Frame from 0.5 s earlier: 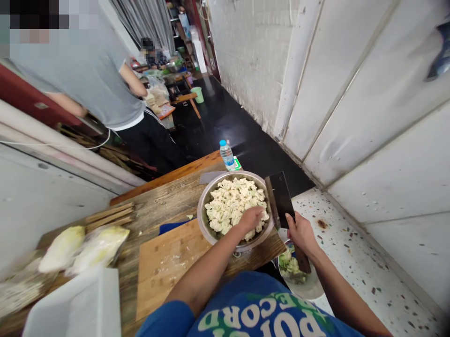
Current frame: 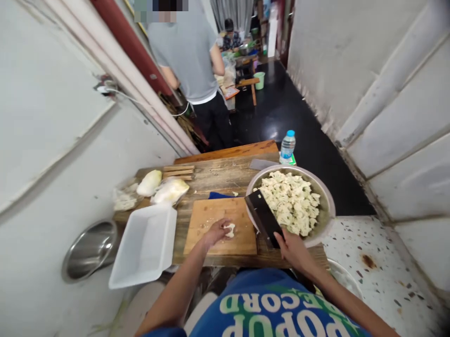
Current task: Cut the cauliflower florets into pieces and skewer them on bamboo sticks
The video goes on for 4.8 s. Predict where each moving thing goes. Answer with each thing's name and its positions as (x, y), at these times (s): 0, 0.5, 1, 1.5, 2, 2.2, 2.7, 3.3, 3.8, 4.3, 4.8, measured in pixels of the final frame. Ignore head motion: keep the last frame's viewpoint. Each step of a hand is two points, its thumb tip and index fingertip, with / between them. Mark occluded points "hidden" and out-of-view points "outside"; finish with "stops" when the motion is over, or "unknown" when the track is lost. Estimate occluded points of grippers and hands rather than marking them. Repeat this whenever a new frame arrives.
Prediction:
dark cleaver with wooden handle: (285, 227) (239, 231) (237, 233) (236, 235) (235, 235) (238, 235) (262, 229) (366, 229) (371, 230) (291, 213) (236, 235)
cauliflower floret: (230, 229) (221, 226) (221, 227) (221, 227) (220, 226) (219, 225) (223, 211) hidden hidden hidden hidden
cauliflower floret: hidden hidden hidden hidden hidden hidden hidden hidden hidden (222, 213) (216, 230)
left hand: (233, 228)/(233, 222) (221, 231)/(217, 223) (218, 233)/(220, 224) (219, 233)/(221, 226) (216, 233)/(220, 226) (217, 233)/(219, 222) (224, 211)/(224, 205) (305, 208)/(308, 207) (310, 221)/(312, 219) (224, 215)/(221, 212) (216, 235)/(213, 228)

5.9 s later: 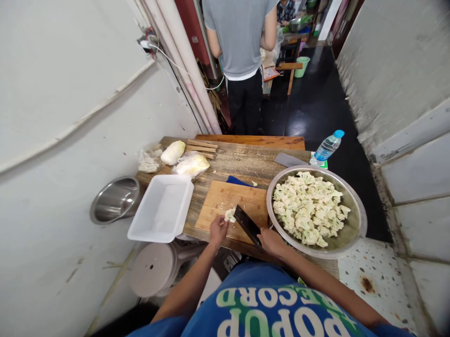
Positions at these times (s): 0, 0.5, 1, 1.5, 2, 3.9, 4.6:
dark cleaver with wooden handle: (248, 226) (246, 227) (244, 229) (252, 224) (258, 225) (240, 234) (255, 227)
cauliflower floret: (230, 215) (231, 215) (232, 214) (233, 211) (231, 206) (229, 221) (232, 209)
left hand: (228, 219)/(227, 217) (228, 220)/(228, 217) (228, 221)/(229, 217) (215, 208)/(213, 207) (232, 215)/(235, 207) (224, 227)/(225, 221) unknown
right hand: (258, 235)/(259, 239) (259, 239)/(261, 241) (257, 238)/(256, 240) (262, 233)/(264, 235) (267, 235)/(269, 237) (256, 243)/(253, 244) (264, 235)/(265, 239)

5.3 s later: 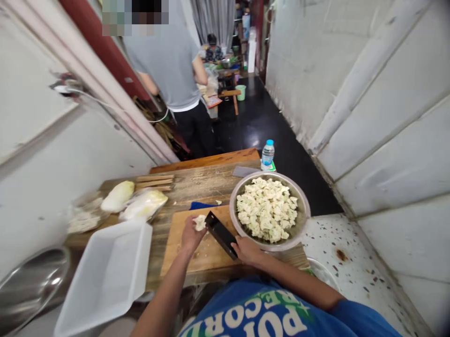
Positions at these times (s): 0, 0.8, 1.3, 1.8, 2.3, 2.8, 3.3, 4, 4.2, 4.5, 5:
dark cleaver with wooden handle: (222, 235) (320, 224) (317, 220) (264, 235) (221, 247) (217, 248) (215, 248) (211, 249) (213, 248) (214, 247) (208, 249)
cauliflower floret: hidden hidden (274, 212) (212, 221) (199, 241) stops
left hand: (207, 227)/(200, 217) (273, 233)/(286, 232) (279, 219)/(277, 210) (212, 219)/(213, 218) (199, 245)/(197, 236) (196, 248)/(195, 237) (190, 247)/(193, 239) (192, 250)/(197, 239) (192, 250)/(196, 237) (194, 249)/(194, 237) (192, 251)/(193, 242)
right hand: (233, 243)/(236, 245) (325, 236)/(322, 243) (322, 233)/(320, 240) unknown

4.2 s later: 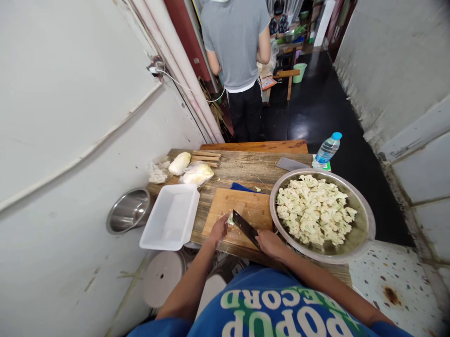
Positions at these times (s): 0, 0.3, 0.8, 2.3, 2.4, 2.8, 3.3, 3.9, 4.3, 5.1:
dark cleaver with wooden handle: (247, 230) (248, 230) (243, 230) (241, 228) (237, 228) (237, 221) (243, 228) (241, 231) (238, 230) (256, 225)
cauliflower floret: (231, 219) (231, 219) (233, 220) (225, 223) (225, 222) (221, 228) (228, 220) (229, 218) (229, 217) (230, 214)
left hand: (227, 224)/(232, 215) (229, 224)/(230, 214) (228, 225)/(229, 218) (222, 232)/(223, 223) (221, 233)/(222, 224) (221, 230)/(220, 226) (223, 227)/(223, 222) (223, 228)/(224, 224) (225, 227)/(226, 224) (225, 222)/(224, 211)

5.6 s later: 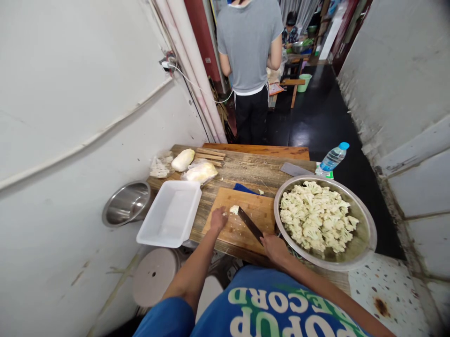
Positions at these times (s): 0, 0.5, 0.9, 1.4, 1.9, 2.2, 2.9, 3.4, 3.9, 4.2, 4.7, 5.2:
dark cleaver with wooden handle: (251, 226) (253, 221) (261, 221) (264, 230) (259, 235) (255, 232) (255, 230) (265, 227) (267, 220) (257, 221) (305, 226) (377, 263)
cauliflower floret: (233, 210) (238, 208) (238, 209) (241, 220) (240, 219) (240, 218) (233, 221) (226, 218) (243, 210) (245, 211) (287, 202) hidden
left hand: (226, 215)/(227, 206) (234, 212)/(239, 204) (233, 211)/(237, 210) (246, 209)/(239, 216) (238, 223)/(239, 218) (237, 223)/(239, 219) (232, 224)/(234, 219) (228, 222)/(223, 210) (243, 218)/(241, 202) (245, 216)/(247, 208) (287, 208)/(288, 197) (337, 228)/(343, 218)
right hand: (262, 237)/(262, 239) (262, 233)/(263, 235) (270, 232)/(272, 236) (273, 240)/(274, 243) (271, 249)/(272, 250) (268, 248)/(268, 249) (266, 242)/(266, 245) (274, 235)/(275, 238) (273, 232)/(273, 235) (266, 234)/(265, 235) (315, 248)/(312, 248) (389, 286)/(383, 287)

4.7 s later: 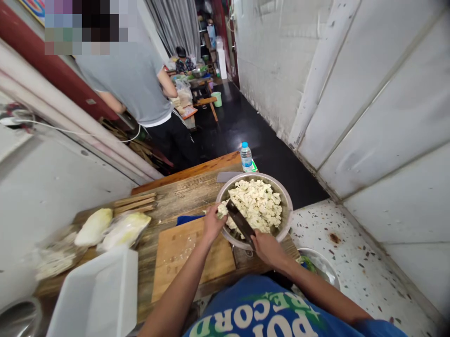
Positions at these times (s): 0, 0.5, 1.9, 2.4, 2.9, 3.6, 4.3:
dark cleaver with wooden handle: (241, 223) (295, 218) (310, 223) (317, 228) (319, 229) (306, 222) (216, 252)
cauliflower floret: hidden hidden hidden hidden hidden (254, 203) (195, 254)
left hand: (224, 215)/(222, 204) (266, 207)/(266, 197) (263, 202)/(267, 198) (276, 217)/(280, 217) (268, 207)/(273, 207) (253, 203)/(252, 200) (194, 251)/(193, 250)
right hand: (253, 236)/(254, 237) (304, 229)/(304, 232) (316, 234)/(315, 238) (324, 240)/(322, 244) (327, 241)/(326, 245) (313, 234)/(310, 238) (232, 259)/(235, 260)

